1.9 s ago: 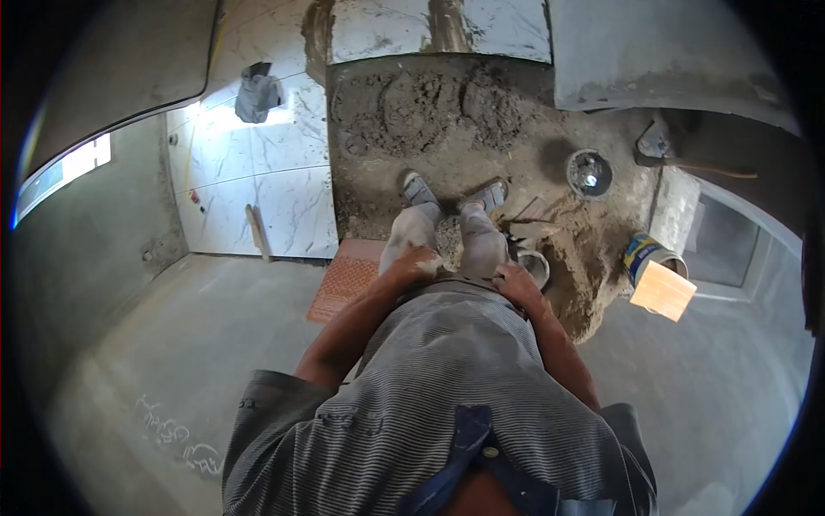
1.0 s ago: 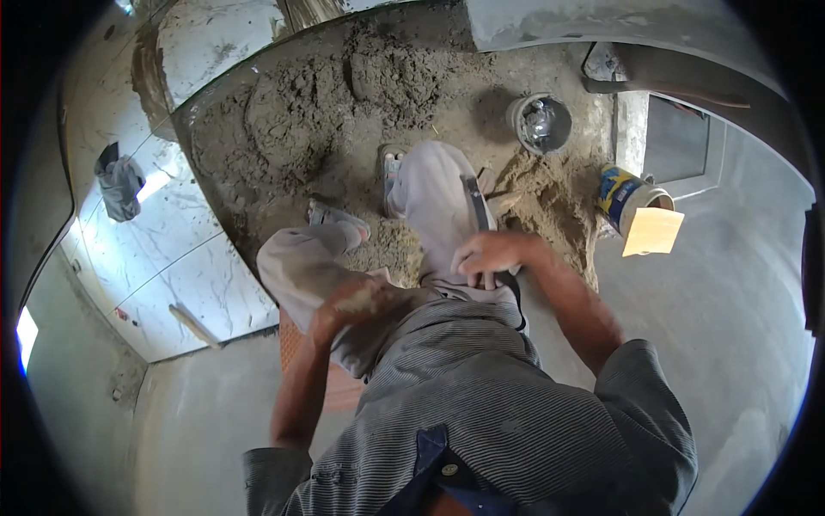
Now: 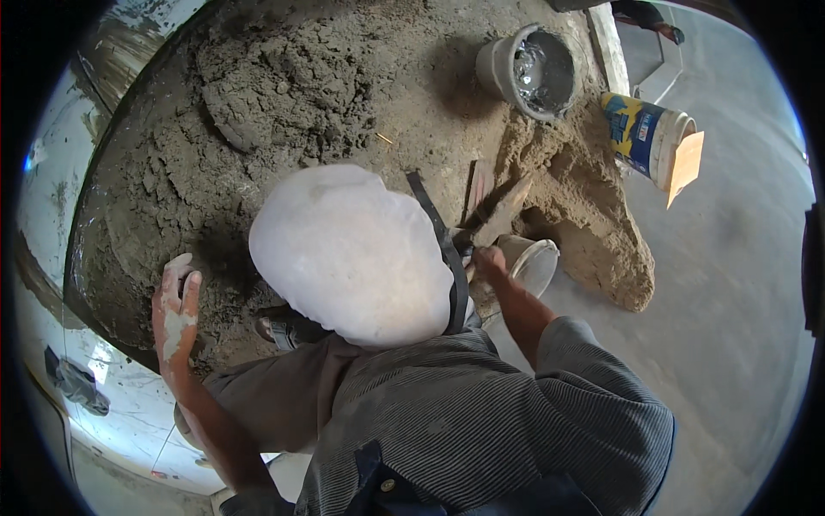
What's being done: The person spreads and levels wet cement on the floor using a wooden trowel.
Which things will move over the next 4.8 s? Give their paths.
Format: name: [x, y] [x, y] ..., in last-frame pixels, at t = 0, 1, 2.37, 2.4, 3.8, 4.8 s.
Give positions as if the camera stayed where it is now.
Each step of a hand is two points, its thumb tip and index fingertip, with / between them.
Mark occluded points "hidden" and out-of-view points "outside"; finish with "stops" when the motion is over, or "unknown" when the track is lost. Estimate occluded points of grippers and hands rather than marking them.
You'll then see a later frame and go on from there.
wooden float trowel: [478, 193] [442, 198] [334, 126] [330, 135] [287, 21] [127, 111]
left hand: [191, 271]/[185, 254] [219, 328]/[196, 291] [250, 333]/[224, 297] [252, 332]/[226, 296] [251, 328]/[247, 297] [252, 324]/[232, 304]
right hand: [468, 250]/[476, 250] [463, 235]/[475, 234] [338, 100]/[345, 97] [332, 108]/[338, 105] [309, 36]/[323, 21] [142, 126]/[130, 115]

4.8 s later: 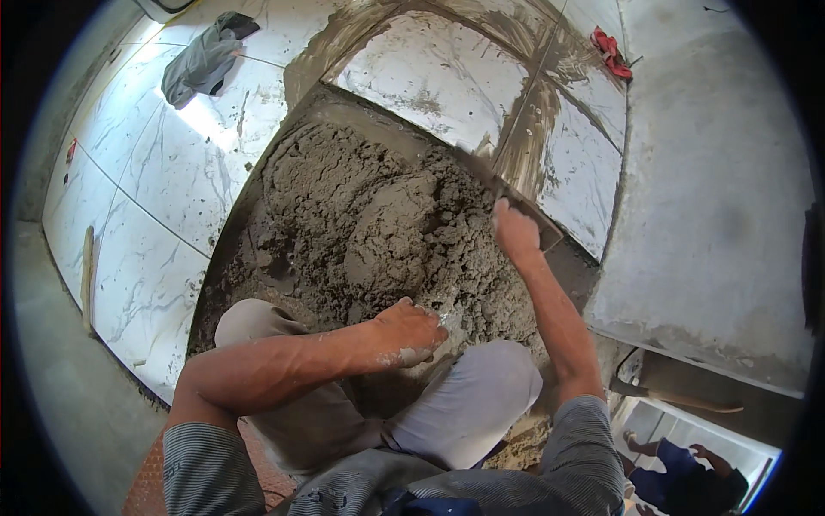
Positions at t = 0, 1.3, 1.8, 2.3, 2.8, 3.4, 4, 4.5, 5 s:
wooden float trowel: [508, 197] [539, 346] [531, 330] [542, 340] [541, 336] [546, 334] [533, 327] [555, 332] [541, 389]
left hand: [426, 357]/[429, 335] [441, 202]/[465, 178] unknown
right hand: [502, 216]/[508, 203] [527, 349]/[526, 355] [505, 340]/[506, 345] [518, 346]/[518, 355] [514, 346]/[517, 352] [518, 336]/[523, 341] [506, 348]/[514, 351] [549, 335]/[554, 340] [534, 388]/[537, 396]

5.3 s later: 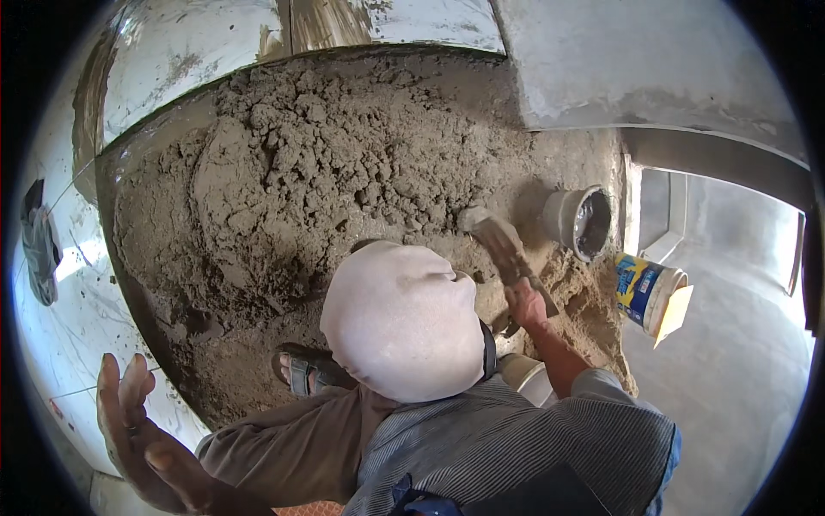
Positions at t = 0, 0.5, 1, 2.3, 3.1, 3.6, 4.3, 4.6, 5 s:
wooden float trowel: [516, 267] [542, 233] [516, 242] [426, 137] [222, 79] [223, 88] [521, 211] [485, 131] [492, 190]
left hand: [147, 454]/[104, 360] [166, 451]/[114, 362] [155, 421]/[116, 341] [303, 365]/[280, 309] [295, 378]/[269, 323] [307, 372]/[284, 319] [279, 394]/[252, 334] [276, 392]/[249, 335] [273, 394]/[246, 339]
right hand: [514, 283]/[523, 283] [535, 255]/[545, 245] [524, 248]/[530, 240] [433, 145]/[442, 136] [221, 105]/[222, 91] [220, 112]/[224, 99] [519, 205]/[522, 211] [483, 133]/[488, 141] [461, 176]/[470, 179]

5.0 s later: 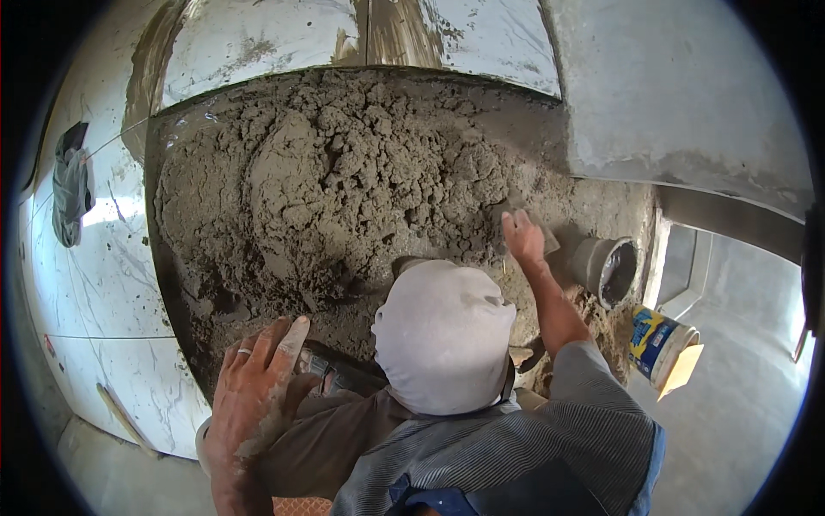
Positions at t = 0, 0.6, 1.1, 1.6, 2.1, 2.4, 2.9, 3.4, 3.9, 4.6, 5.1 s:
wooden float trowel: [531, 230] [483, 246] [482, 212] [269, 100] [211, 94] [243, 86] [246, 71] [320, 96] [398, 240] [332, 257] [232, 94]
left hand: [304, 386]/[290, 328] [322, 385]/[312, 328] [340, 370]/[329, 316] [343, 361]/[334, 314] [331, 358]/[334, 314] [324, 351]/[327, 307] [327, 353]/[331, 316] [320, 356]/[317, 335] [344, 394]/[337, 368] [347, 388]/[332, 349] [336, 399]/[325, 356]
right hand: [505, 212]/[512, 216] [486, 226]/[486, 231] [477, 197]/[486, 213] [245, 89]/[266, 82] [207, 119]/[217, 102] [231, 107]/[242, 91] [249, 95]/[249, 84] [331, 113]/[350, 104] [404, 250]/[420, 242] [296, 236]/[320, 233] [207, 109]/[219, 99]

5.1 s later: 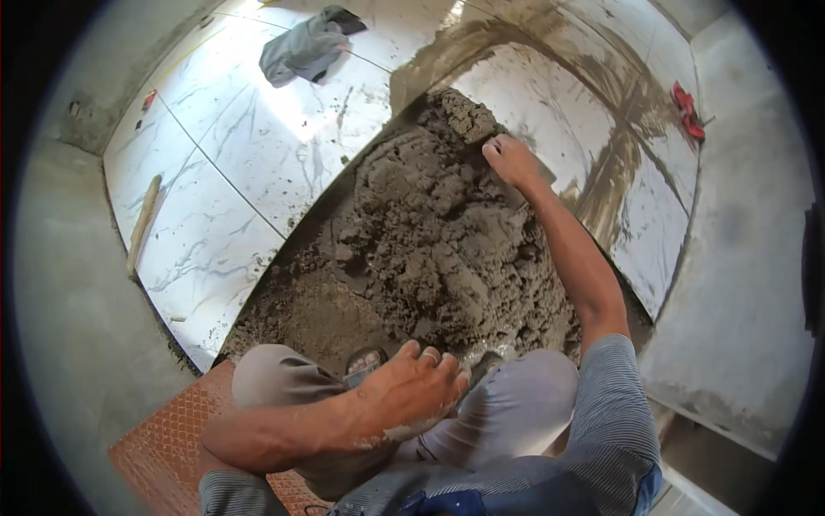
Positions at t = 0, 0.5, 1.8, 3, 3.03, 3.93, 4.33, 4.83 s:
wooden float trowel: [505, 155] [511, 147] [579, 281] [493, 183] [486, 179] [461, 121] [490, 139] [483, 127]
left hand: [441, 399]/[459, 366] [431, 387]/[451, 356] [457, 380]/[474, 342] [452, 371]/[469, 333] [453, 370]/[470, 333] [323, 179]/[308, 159] [313, 215]/[292, 183] [320, 213]/[294, 187]
right hand: [486, 145]/[493, 147] [511, 175]/[518, 174] [570, 293]/[576, 299] [486, 159]/[491, 175] [480, 150]/[485, 167] [446, 130]/[455, 128] [480, 155]/[485, 149] [479, 144]/[480, 140]

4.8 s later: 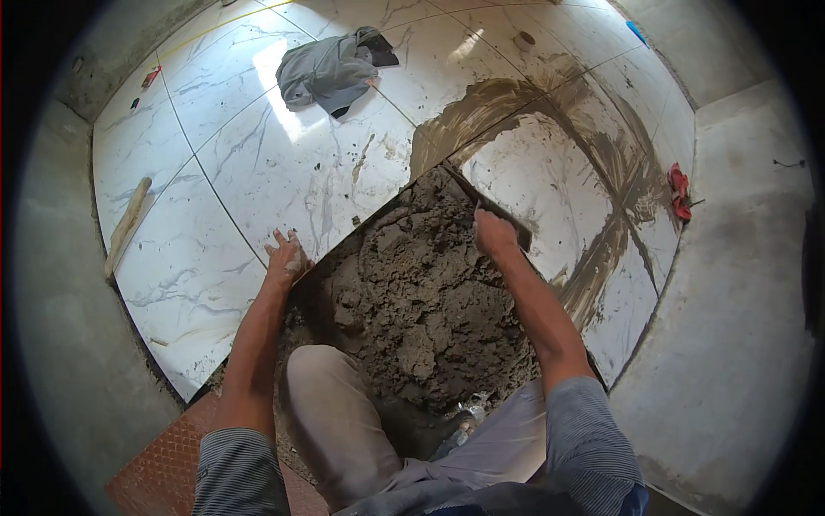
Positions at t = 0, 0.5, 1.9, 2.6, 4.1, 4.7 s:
wooden float trowel: [489, 206] [482, 205] [519, 228] [489, 205] [446, 232] [439, 229]
left hand: [312, 262]/[286, 228] [297, 269]/[274, 234] [298, 265]/[276, 228] [304, 265]/[281, 227] stops
right hand: [481, 224]/[483, 218] [473, 220]/[477, 216] [506, 249]/[512, 246] [474, 218]/[481, 218] [440, 239]/[446, 247] [440, 215]/[439, 228]

